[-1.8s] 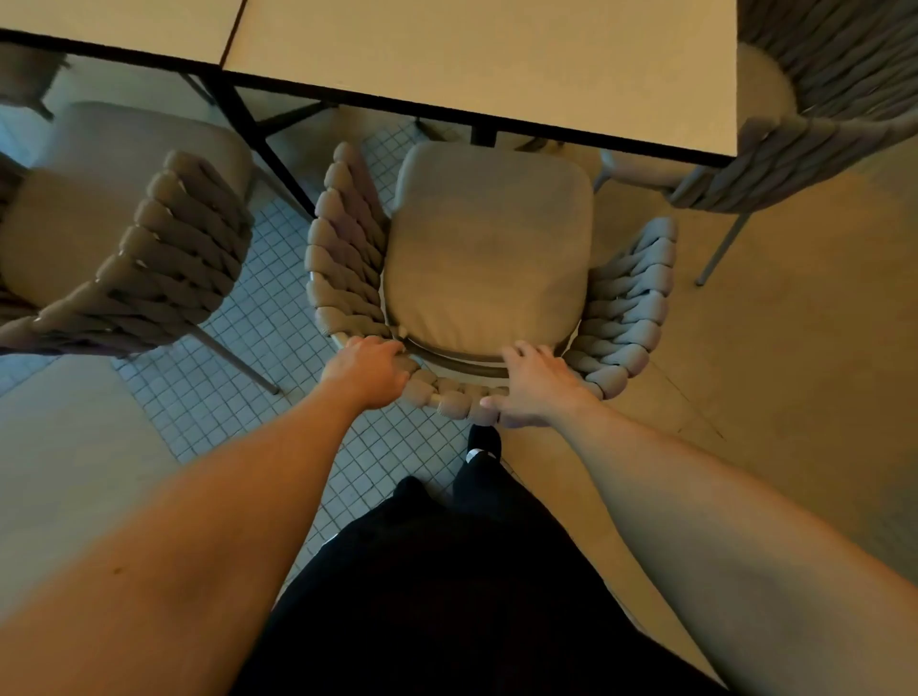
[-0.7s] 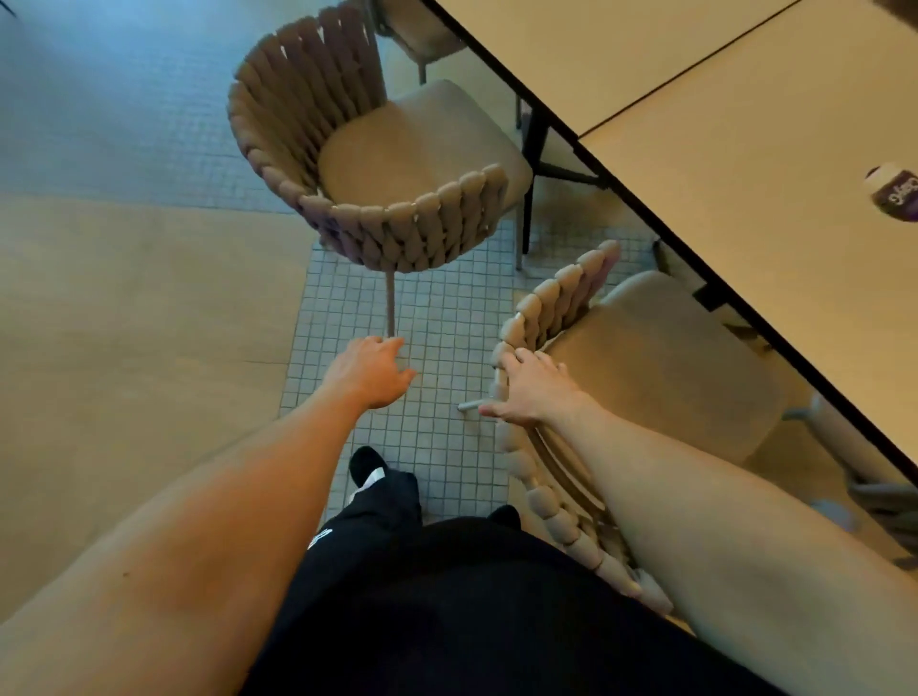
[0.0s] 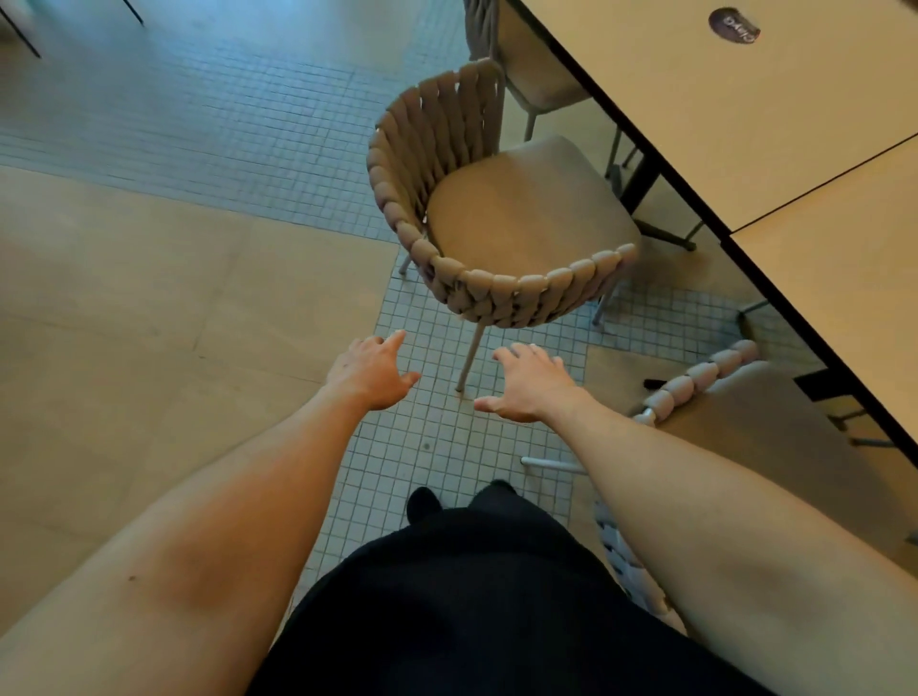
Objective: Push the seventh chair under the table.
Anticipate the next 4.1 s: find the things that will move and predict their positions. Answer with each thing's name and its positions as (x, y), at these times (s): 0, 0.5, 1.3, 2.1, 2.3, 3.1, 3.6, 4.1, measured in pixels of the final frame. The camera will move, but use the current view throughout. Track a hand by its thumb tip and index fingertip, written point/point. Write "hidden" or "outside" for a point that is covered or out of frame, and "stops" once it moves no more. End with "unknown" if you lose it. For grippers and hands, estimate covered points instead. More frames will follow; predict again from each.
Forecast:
grey woven armchair: (502, 215) (502, 215) (502, 215) (503, 224) (502, 228) (525, 231) (548, 236) (557, 240)
left hand: (418, 369)/(399, 325) (400, 291)/(374, 248) (395, 215)/(400, 161) (360, 198)/(404, 184) (372, 196)/(400, 200) (406, 197)/(420, 205) (438, 205)/(452, 213) (448, 222)/(467, 226)
right hand: (472, 400)/(496, 349) (445, 316)/(469, 282) (427, 244)/(462, 231) (392, 243)/(429, 252) (401, 244)/(432, 255) (438, 251)/(460, 263) (474, 265)/(498, 276) (492, 277)/(518, 285)

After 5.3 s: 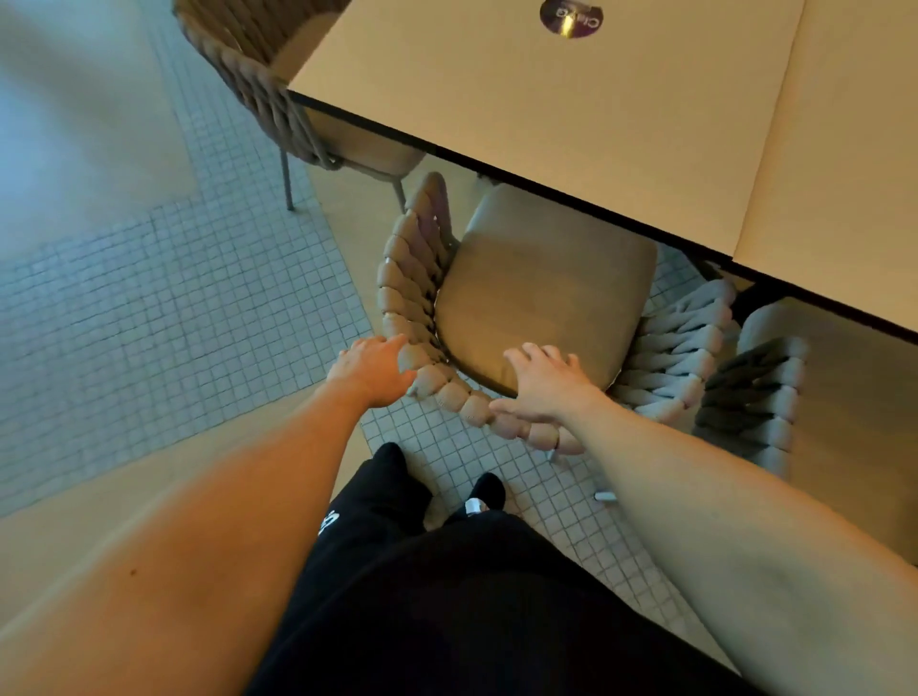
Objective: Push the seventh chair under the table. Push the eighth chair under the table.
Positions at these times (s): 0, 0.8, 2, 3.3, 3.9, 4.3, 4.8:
left hand: (416, 370)/(406, 336) (193, 292)/(180, 263) (35, 111)/(21, 111) outside outside outside outside
right hand: (489, 400)/(506, 351) (266, 305)/(293, 260) (108, 110)/(129, 85) outside outside outside outside

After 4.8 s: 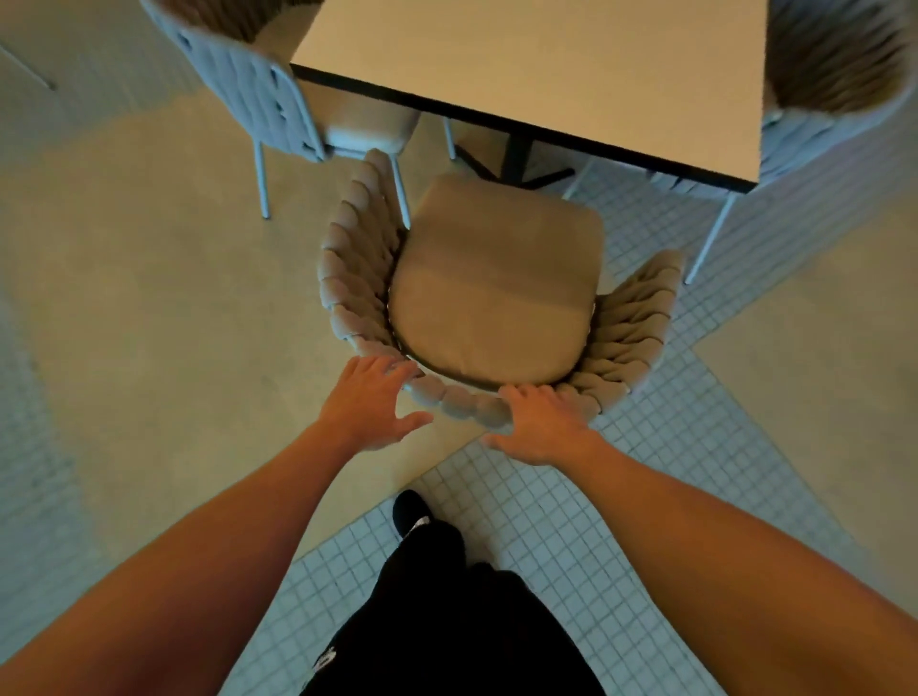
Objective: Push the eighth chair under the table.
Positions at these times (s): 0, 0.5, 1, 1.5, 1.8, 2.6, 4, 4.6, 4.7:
grey woven armchair: (492, 294) (494, 296) (500, 296) (521, 286) (522, 286) (503, 301) stops
left hand: (435, 413)/(413, 367) (433, 408)/(431, 374) (451, 401)/(446, 369) (477, 375)/(472, 346) (478, 373)/(471, 343) (432, 331)/(430, 307) outside outside outside
right hand: (481, 436)/(502, 396) (494, 425)/(518, 410) (511, 417)/(529, 396) (533, 394)/(550, 375) (531, 395)/(552, 371) (515, 359)/(530, 338) (89, 151)/(112, 118) (45, 40)/(79, 12) (41, 24)/(76, 0)

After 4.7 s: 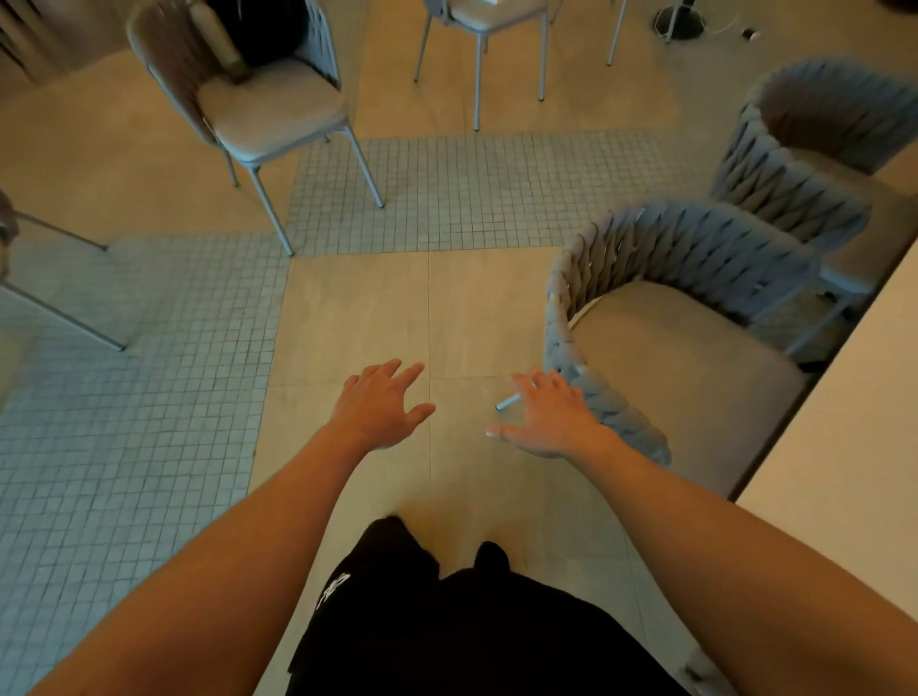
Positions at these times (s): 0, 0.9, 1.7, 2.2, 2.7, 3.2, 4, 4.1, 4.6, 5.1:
grey woven armchair: (677, 344) (677, 344) (677, 344) (677, 344) (677, 344) (655, 344) (651, 394) (650, 399) (649, 413) (686, 443)
left hand: (431, 402)/(418, 358) (431, 204)/(440, 182) (545, 163)/(574, 149) (586, 168)/(629, 171) (594, 202)/(639, 224) (610, 204)/(617, 200) (615, 229)/(618, 234) (616, 229)/(619, 234) (616, 225)/(635, 242) (660, 200)/(684, 214)
right hand: (485, 426)/(512, 373) (465, 227)/(502, 214) (548, 187)/(589, 199) (578, 193)/(608, 228) (576, 221)/(587, 260) (568, 234)/(571, 266) (572, 257)/(578, 289) (572, 258)/(579, 290) (586, 247)/(591, 283) (628, 219)/(647, 258)

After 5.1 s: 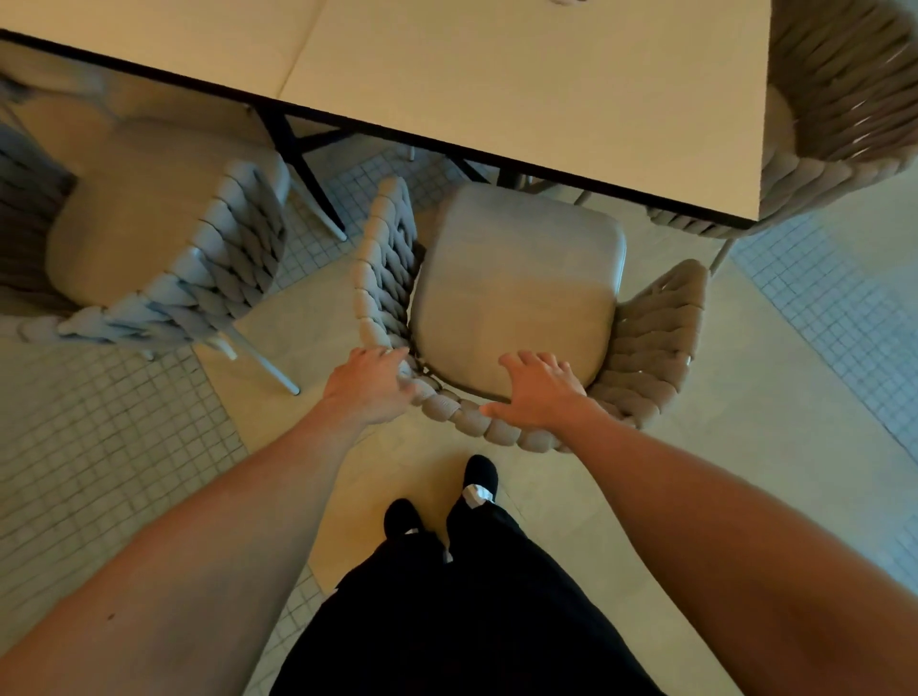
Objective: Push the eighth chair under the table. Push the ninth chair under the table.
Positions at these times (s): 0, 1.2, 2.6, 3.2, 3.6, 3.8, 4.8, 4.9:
grey woven armchair: (151, 230) (151, 230) (151, 230) (173, 243) (181, 244) (180, 248) (223, 230) (228, 226)
left hand: (419, 379)/(405, 344) (139, 437)/(105, 415) outside outside outside outside outside/(7, 291) (3, 283)/(17, 282)
right hand: (480, 405)/(503, 362) (214, 405)/(215, 346) (4, 323)/(43, 279) outside/(61, 314) (8, 352)/(71, 329) (8, 357)/(73, 337) (73, 329)/(123, 317) (83, 319)/(130, 308)

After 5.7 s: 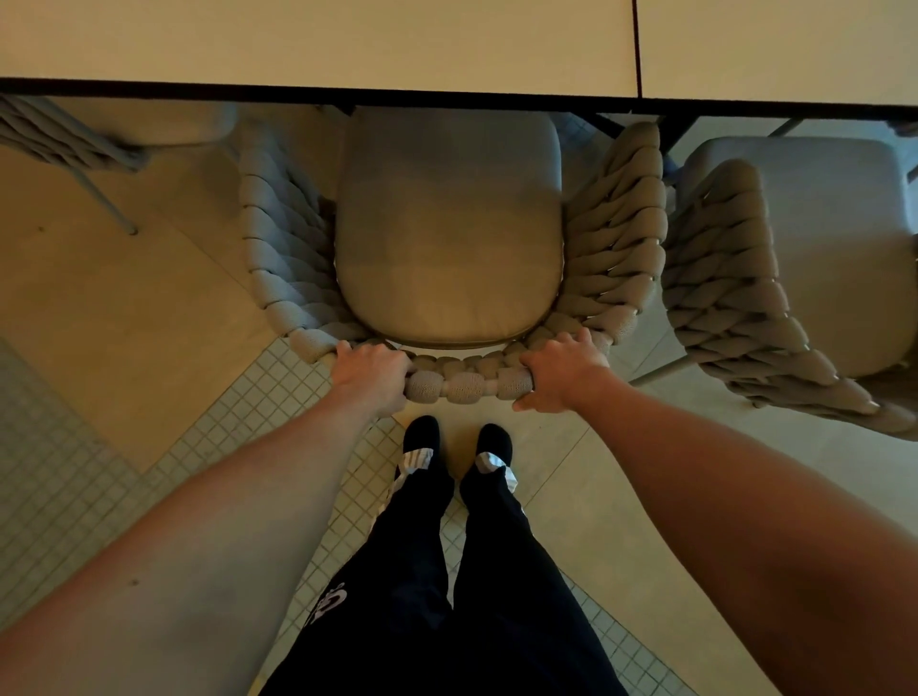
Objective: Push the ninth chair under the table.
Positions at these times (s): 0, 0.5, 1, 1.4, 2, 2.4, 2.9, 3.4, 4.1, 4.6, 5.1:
left hand: (397, 390)/(407, 384) (417, 388)/(418, 352) (385, 374)/(362, 341) (253, 392)/(217, 358) outside outside outside outside outside outside outside
right hand: (511, 405)/(526, 369) (527, 402)/(530, 359) (483, 391)/(488, 345) (363, 392)/(386, 354) (68, 395)/(85, 337) outside outside outside outside outside outside

